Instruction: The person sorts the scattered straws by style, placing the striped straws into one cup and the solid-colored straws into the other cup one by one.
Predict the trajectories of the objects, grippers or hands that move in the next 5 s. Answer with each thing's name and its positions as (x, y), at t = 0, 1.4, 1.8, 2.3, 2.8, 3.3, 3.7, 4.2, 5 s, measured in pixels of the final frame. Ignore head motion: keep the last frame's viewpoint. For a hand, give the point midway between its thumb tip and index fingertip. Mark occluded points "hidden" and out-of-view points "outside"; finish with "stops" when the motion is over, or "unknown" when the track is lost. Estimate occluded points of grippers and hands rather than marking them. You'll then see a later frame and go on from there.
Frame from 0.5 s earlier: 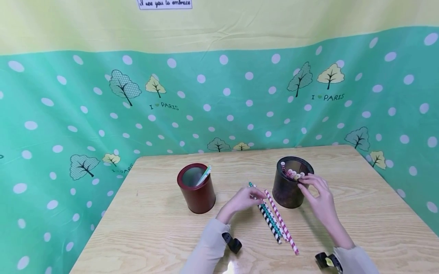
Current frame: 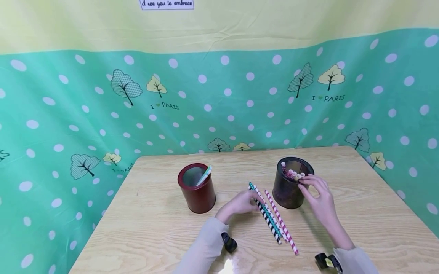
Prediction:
black and white striped straw: (265, 217) (260, 216) (265, 208) (259, 175) (257, 154) (264, 148) (273, 144) (283, 148) (290, 169)
left hand: (260, 208) (258, 216) (260, 204) (258, 179) (258, 159) (266, 151) (274, 148) (283, 151) (281, 159)

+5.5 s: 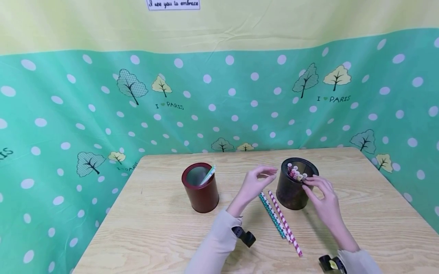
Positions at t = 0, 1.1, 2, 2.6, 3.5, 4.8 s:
left hand: (274, 174) (270, 200) (270, 209) (268, 213) (264, 216) (268, 209)

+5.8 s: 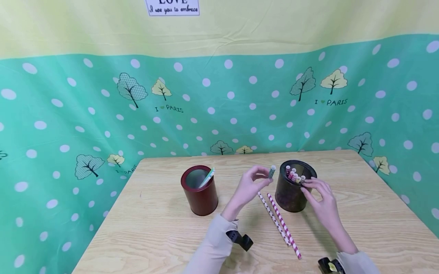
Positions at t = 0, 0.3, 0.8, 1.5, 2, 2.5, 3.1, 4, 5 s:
teal patterned straw: (271, 174) (271, 166) (272, 161) (281, 161) (283, 163) (284, 166) stops
left hand: (270, 178) (270, 170) (271, 163) (280, 162) (282, 163) (282, 165) (270, 175) (270, 199) (271, 215)

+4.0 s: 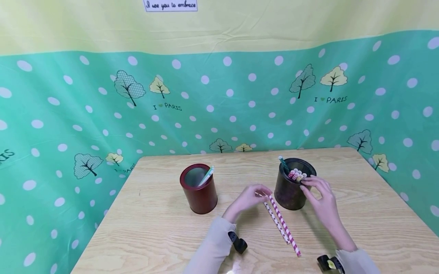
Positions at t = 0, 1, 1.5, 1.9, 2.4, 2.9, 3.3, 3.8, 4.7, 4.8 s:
white straw with pink dots: (272, 214) (272, 214) (269, 216) (269, 216) (270, 215) (269, 209) (271, 204) (273, 199) (272, 178) (271, 176)
left hand: (269, 198) (270, 213) (268, 216) (267, 219) (268, 218) (269, 211) (270, 207) (270, 200) (269, 182) (269, 180)

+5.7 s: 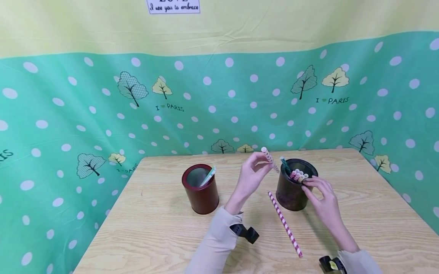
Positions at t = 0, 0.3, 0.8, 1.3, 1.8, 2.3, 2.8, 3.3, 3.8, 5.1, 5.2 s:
white straw with pink dots: (272, 161) (275, 158) (281, 160) (285, 162) (289, 172) (289, 172) (289, 172) (289, 172) (289, 172) hidden hidden
left hand: (270, 163) (274, 161) (280, 161) (284, 162) (284, 164) (279, 174) (281, 186) (283, 199) (282, 207) (280, 218) (279, 218)

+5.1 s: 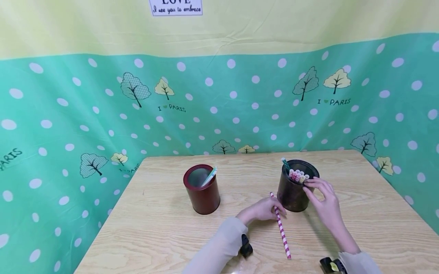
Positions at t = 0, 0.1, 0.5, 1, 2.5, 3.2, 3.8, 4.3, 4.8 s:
pink and white striped straw: (281, 225) (281, 225) (280, 225) (281, 224) (275, 192) (276, 174) (279, 160) (285, 155) (292, 155)
left hand: (281, 219) (280, 219) (278, 222) (278, 224) (276, 195) (275, 179) (279, 163) (286, 158) (293, 159)

